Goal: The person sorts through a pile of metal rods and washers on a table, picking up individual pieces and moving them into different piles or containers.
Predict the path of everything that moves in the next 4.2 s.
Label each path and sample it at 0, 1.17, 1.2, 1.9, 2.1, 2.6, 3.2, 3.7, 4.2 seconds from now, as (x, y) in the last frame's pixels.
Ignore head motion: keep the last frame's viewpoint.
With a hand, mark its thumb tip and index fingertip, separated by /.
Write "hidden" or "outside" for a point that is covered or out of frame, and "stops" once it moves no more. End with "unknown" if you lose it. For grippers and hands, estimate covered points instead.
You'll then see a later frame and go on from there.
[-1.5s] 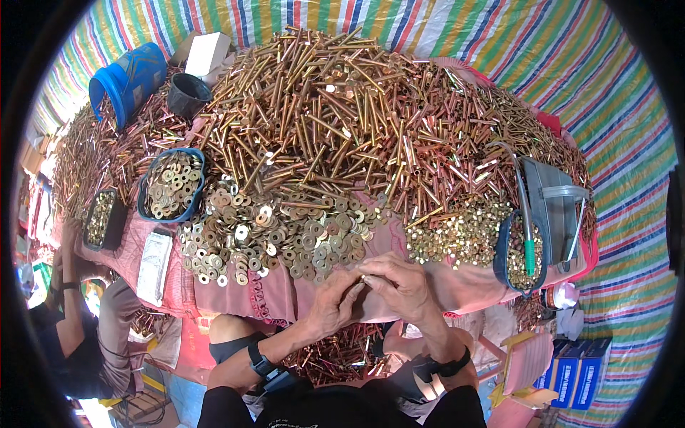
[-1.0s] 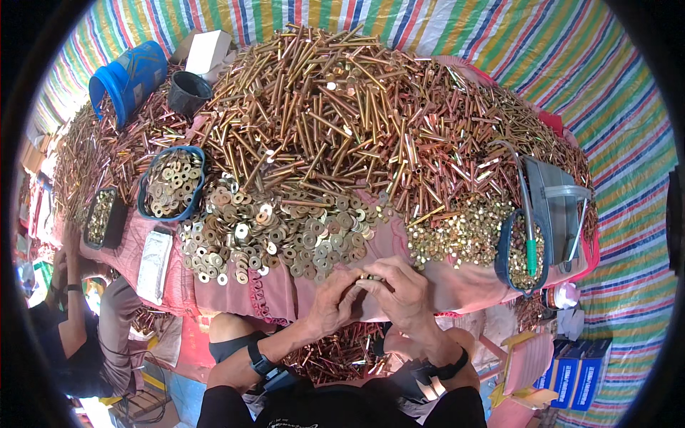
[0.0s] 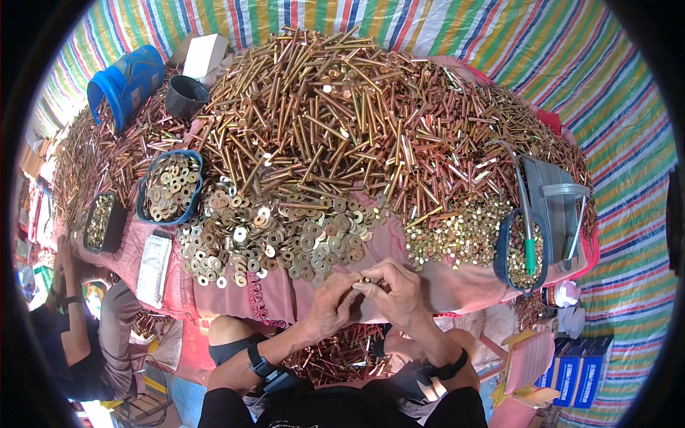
left hand: (359, 291)/(360, 275) (357, 290)/(359, 279) (356, 290)/(359, 279) (356, 288)/(357, 280) (357, 290)/(358, 281) (356, 291)/(357, 281) (357, 293)/(355, 288) (381, 337)/(380, 324) (376, 336)/(375, 327)
right hand: (360, 286)/(365, 273) (359, 287)/(361, 272) (360, 286)/(362, 273) (355, 288)/(364, 273) (355, 288)/(364, 274) (354, 286)/(365, 278) (350, 293)/(367, 285) (431, 211)/(442, 223) (426, 189)/(432, 199)

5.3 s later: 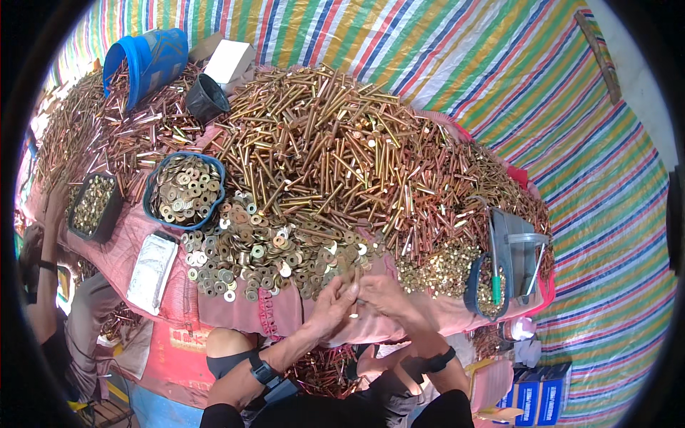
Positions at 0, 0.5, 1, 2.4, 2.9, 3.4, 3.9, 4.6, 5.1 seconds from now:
bunch of long brass bolts: (352, 291) (332, 292) (333, 292) (350, 299) (338, 286) (346, 293) (349, 302) (344, 298) (355, 320)
copper-colored metal sleeve: hidden hidden (375, 245) (375, 261) stops
left hand: (354, 285)/(355, 275) (344, 285)/(347, 291) (347, 292)/(348, 296) (350, 286)/(357, 284) (343, 274)/(346, 273) (354, 290)/(354, 276) (360, 302)/(362, 301) (353, 298)/(354, 293) (365, 322)/(370, 308)
right hand: (353, 288)/(354, 297) (388, 221)/(403, 229) (380, 229)/(379, 236) (360, 322)/(351, 317) (356, 306)/(364, 300) (387, 287)/(382, 290) (404, 283)/(402, 282) (375, 283)/(376, 281) (354, 280)/(356, 269)

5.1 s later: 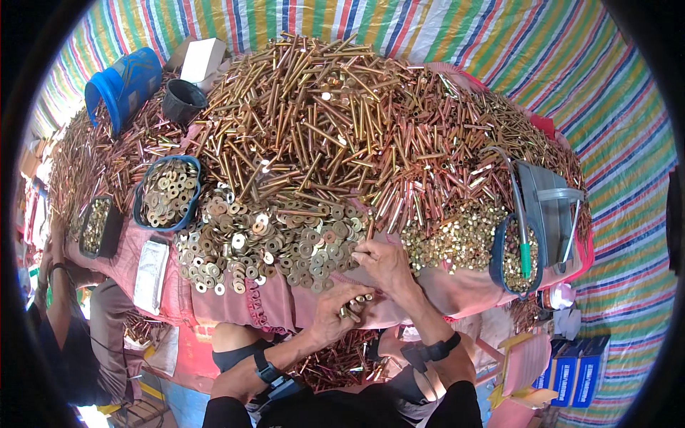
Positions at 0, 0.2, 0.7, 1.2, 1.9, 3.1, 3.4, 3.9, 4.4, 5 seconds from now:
copper-colored metal sleeve: (370, 230) (370, 230) (370, 230) (370, 230) (399, 240) (364, 295) stops
left hand: (366, 307)/(370, 291) (362, 304)/(365, 291) (358, 308)/(364, 291) (363, 307)/(363, 294) (372, 308)/(360, 296) (368, 299)/(367, 282) (363, 297)/(366, 281) (366, 297)/(368, 280) (365, 298)/(367, 279) (369, 298)/(369, 272)
right hand: (355, 259)/(357, 247) (355, 255)/(359, 240) (381, 255)/(381, 258) (378, 262)/(379, 263) (395, 246)/(406, 219) (407, 250)/(408, 244) (408, 247)/(405, 241) (406, 249)/(406, 245) (401, 252)/(403, 244) (380, 284)/(372, 268)

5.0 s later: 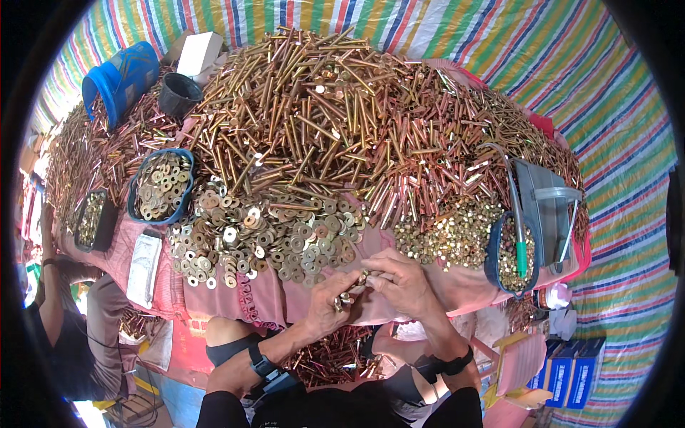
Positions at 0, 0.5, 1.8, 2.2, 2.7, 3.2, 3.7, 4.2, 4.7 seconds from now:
bunch of long brass bolts: (346, 297) (344, 297) (345, 302) (345, 302) (345, 301) (324, 284) (336, 291) (344, 289) (342, 289)
copper-colored metal sleeve: (358, 287) (357, 287) hidden hidden hidden (364, 304) hidden hidden hidden
small brass nut: (366, 273) (380, 267) (368, 282) (367, 282) (366, 283) hidden hidden hidden hidden
left hand: (361, 294)/(361, 268) (361, 293)/(364, 268) (359, 302)/(365, 275) (359, 302)/(365, 275) (360, 302)/(366, 278) (348, 277)/(349, 263) (348, 289)/(354, 263) stops
right hand: (372, 280)/(365, 264) (382, 274)/(376, 262) (362, 290)/(369, 278) (358, 292)/(368, 275) (357, 296)/(371, 281) (363, 280)/(368, 283) (354, 240)/(360, 231) (359, 269)/(358, 269) (382, 233)/(387, 232)

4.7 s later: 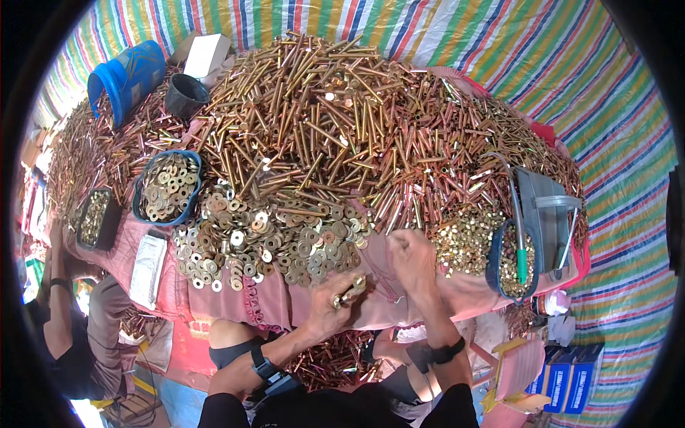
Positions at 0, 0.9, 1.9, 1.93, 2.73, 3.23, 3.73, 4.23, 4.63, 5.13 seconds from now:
bunch of long brass bolts: (347, 293) (348, 294) (349, 297) (349, 297) (343, 296) (342, 296) (340, 300) (324, 293) (327, 293) (339, 295)
copper-colored metal sleeve: hidden (384, 271) (378, 274) (378, 274) (352, 280) (352, 284) hidden hidden hidden hidden
left hand: (355, 290)/(365, 271) (357, 285)/(364, 269) (359, 293)/(369, 271) (359, 294)/(369, 271) (354, 286)/(354, 269) (356, 288)/(354, 278) (355, 290)/(354, 278) (342, 278)/(349, 273) (345, 280)/(349, 272) (351, 285)/(351, 275)
right hand: (387, 239)/(391, 238) (396, 256)/(391, 253) (379, 266)/(381, 258) (379, 265)/(381, 258) (401, 255)/(411, 254) (400, 253)/(409, 257) (358, 283)/(358, 271) (377, 264)/(380, 258) (360, 278)/(363, 271) (405, 275)/(405, 261)

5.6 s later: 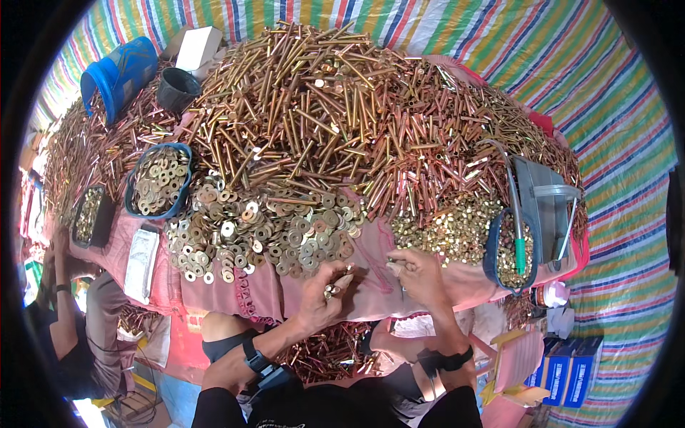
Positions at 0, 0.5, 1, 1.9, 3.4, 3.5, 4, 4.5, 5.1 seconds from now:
small brass nut: (390, 263) (360, 266) (360, 271) (363, 267) (360, 271) (360, 271) (359, 273) stops
left hand: (346, 276)/(349, 268) (340, 280)/(350, 267) (341, 283)/(350, 270) (341, 286)/(353, 267) (342, 288)/(352, 270) (342, 288)/(352, 270) (338, 288)/(350, 272) (340, 288)/(344, 275) (344, 284)/(345, 278)
right hand: (389, 266)/(387, 250) (363, 274)/(359, 259) (359, 276)/(358, 264) (355, 270)/(370, 270) (355, 275)/(364, 266) (356, 276)/(363, 266) (353, 279)/(363, 273) (345, 286)/(354, 269) (352, 279)/(359, 270)

